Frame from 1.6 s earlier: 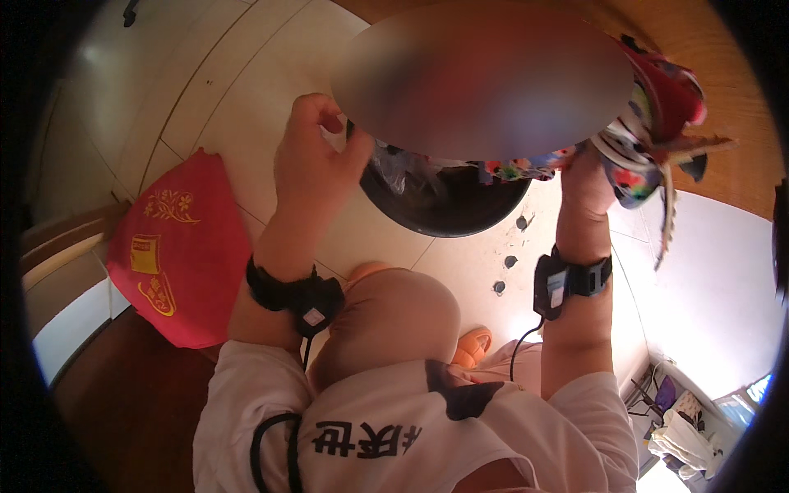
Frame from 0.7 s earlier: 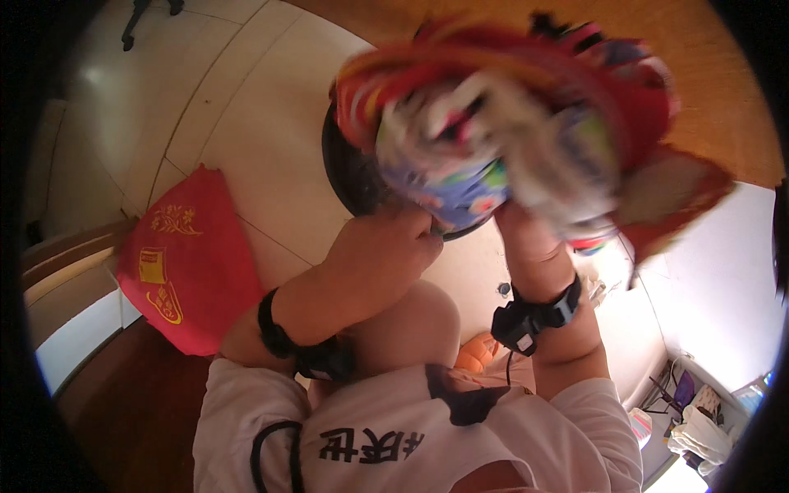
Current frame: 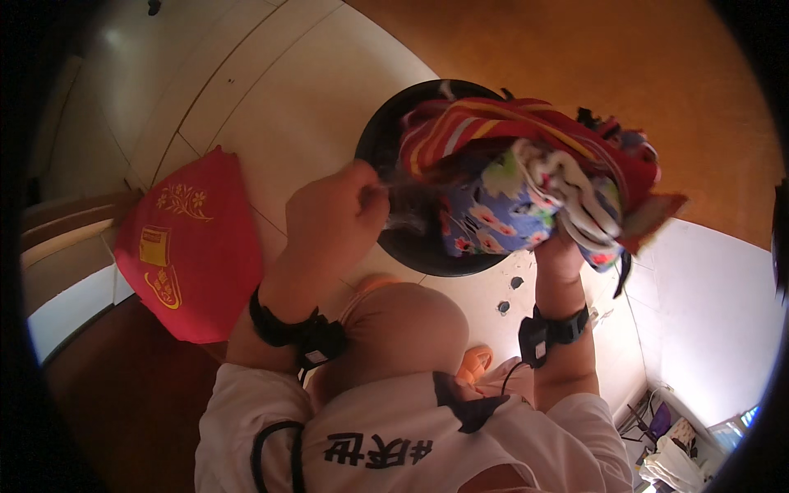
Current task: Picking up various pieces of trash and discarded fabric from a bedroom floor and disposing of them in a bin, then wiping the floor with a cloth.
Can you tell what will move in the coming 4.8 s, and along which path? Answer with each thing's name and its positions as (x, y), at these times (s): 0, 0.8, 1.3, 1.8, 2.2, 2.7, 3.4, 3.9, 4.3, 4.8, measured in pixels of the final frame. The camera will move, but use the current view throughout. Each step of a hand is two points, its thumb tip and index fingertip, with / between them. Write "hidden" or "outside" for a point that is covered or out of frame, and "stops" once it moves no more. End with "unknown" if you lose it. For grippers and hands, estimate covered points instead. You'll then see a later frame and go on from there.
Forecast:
bundle of colorful fabric scraps: (528, 179) (432, 183) (406, 196) (450, 158) (414, 190) (423, 156) (424, 144) stops
clear plastic bag: (401, 203) (353, 243) (378, 153) (414, 136) (398, 139) (413, 135) (400, 133) (430, 111) (419, 119) (421, 123)
dark round scraps: (510, 293) (510, 293) (510, 293) (510, 293) (510, 293) (510, 293) (510, 293) (510, 293) (510, 293) (513, 244)
left hand: (383, 187)/(370, 187) (319, 158)/(341, 164) (355, 191)/(359, 209) (375, 185)/(377, 200) (337, 202)/(352, 189) (393, 242)/(397, 223) (413, 227)/(434, 212) (456, 175)/(446, 149) (416, 177)/(428, 164) (390, 142)/(395, 132)
right hand: (576, 215)/(570, 180) (443, 239)/(435, 182) (391, 186)/(376, 165) (393, 204)/(385, 193) (439, 217)/(401, 203) (384, 203)/(369, 189) (489, 177)/(484, 172) (530, 190)/(522, 186) (534, 257)/(546, 244) (494, 258)/(516, 251)

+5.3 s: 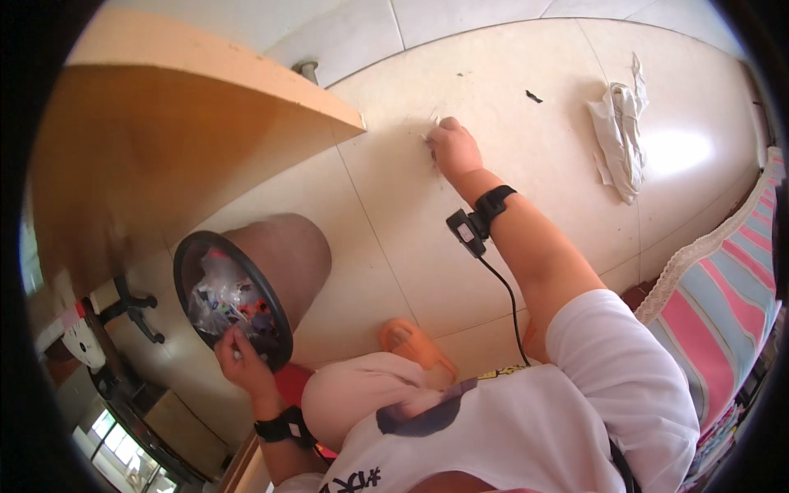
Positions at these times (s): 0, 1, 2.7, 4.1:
clear plastic bag: (224, 293) (227, 298) (248, 340) (248, 340)
dark round scraps: (434, 139) (449, 195) hidden hidden
white cloth rag: (619, 136) (619, 136) (619, 136) (639, 145)
wooden door: (166, 142) (166, 142) (166, 142) (177, 196)
left hand: (239, 332)/(237, 326) (241, 333)/(241, 327) (200, 414)/(184, 393) unknown
right hand: (433, 148)/(432, 132) (457, 215)/(446, 196) (473, 160)/(528, 111) (614, 143)/(650, 155)

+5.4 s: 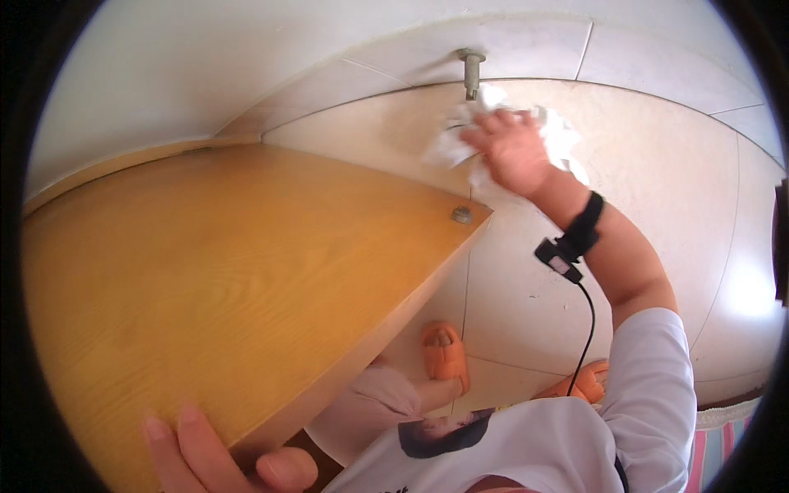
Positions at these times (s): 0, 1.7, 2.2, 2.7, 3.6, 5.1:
brown trash bin with black rim: (310, 243) (310, 243) (310, 243) (334, 239) (319, 222) (316, 213)
white cloth rag: (508, 136) (590, 211) (650, 281) (547, 262) (591, 303) (566, 327)
wooden door: (234, 290) hidden (354, 109) stops
right hand: (497, 151)/(471, 135) (599, 234)/(594, 207) (672, 290)/(687, 261) (555, 275)/(563, 259) (577, 325)/(592, 316) (526, 332)/(562, 345)

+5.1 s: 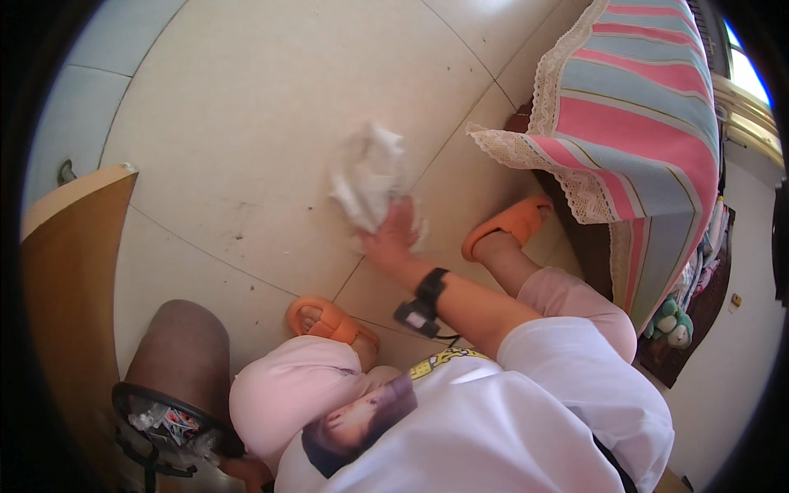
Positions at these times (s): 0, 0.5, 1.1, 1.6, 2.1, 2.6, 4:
brown trash bin with black rim: (175, 382) (176, 385) (180, 387) (189, 375) (191, 398) (204, 427) (251, 459)
white cloth rag: (372, 182) (365, 109) (462, 56) (278, 151) (308, 175) (286, 229) (201, 344)
left hand: (208, 438)/(210, 426) (215, 441)/(215, 428) (215, 449)/(214, 435) (219, 427)/(212, 420) (219, 426)/(210, 418) (227, 442)/(220, 438) (293, 463)/(286, 461)
right hand: (365, 231)/(399, 196) (413, 119)/(408, 92) (459, 49)/(497, 48) (280, 159)/(288, 124) (312, 184)/(331, 149) (317, 226)/(288, 214) (211, 345)/(193, 352)

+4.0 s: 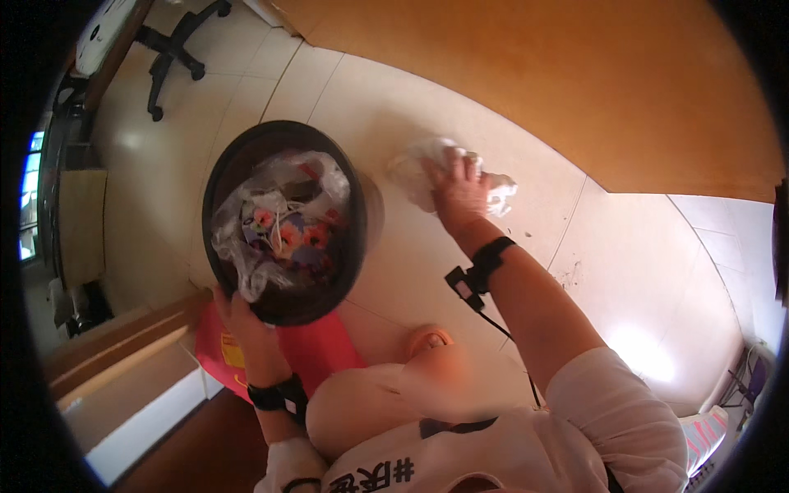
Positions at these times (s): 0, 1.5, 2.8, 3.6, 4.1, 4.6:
brown trash bin with black rim: (291, 222) (328, 188) (331, 188) (334, 188) (334, 200) (343, 208)
white cloth rag: (444, 175) (554, 261) (568, 288) (568, 249) (578, 310) (539, 273)
left hand: (242, 284)/(233, 266) (254, 239)/(251, 224) (260, 240)/(250, 220) (255, 235)/(253, 218) (251, 238)/(250, 221) (260, 236)/(258, 216)
right hand: (441, 189)/(431, 159) (576, 264)/(575, 240) (590, 300)/(588, 286) (594, 250)/(586, 248) (599, 313)/(590, 301) (564, 280)/(554, 265)

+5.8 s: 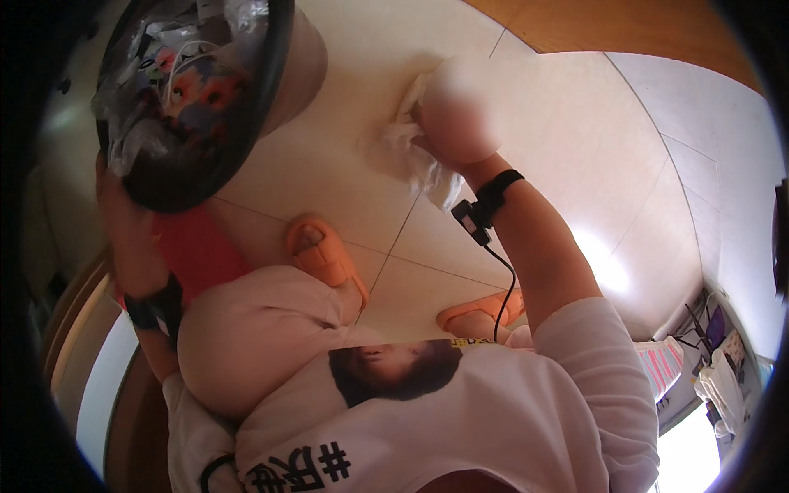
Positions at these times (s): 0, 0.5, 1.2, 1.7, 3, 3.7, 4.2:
brown trash bin with black rim: (207, 92) (222, 83) (207, 76) (205, 85) stops
white cloth rag: (429, 138) (528, 112) (479, 134) (497, 105) (527, 152) (498, 176) (442, 159)
left hand: (115, 150)/(124, 132) (128, 125)/(133, 108) (117, 133)/(124, 114) (120, 139)/(123, 119) (117, 140)/(121, 123) (120, 132)/(127, 115) (118, 135)/(127, 118)
right hand: (423, 145)/(421, 116) (537, 86)/(519, 72) (481, 126)/(494, 98) (496, 81)/(505, 72) (559, 123)/(539, 110) (486, 175)/(510, 136) (451, 150)/(453, 107)

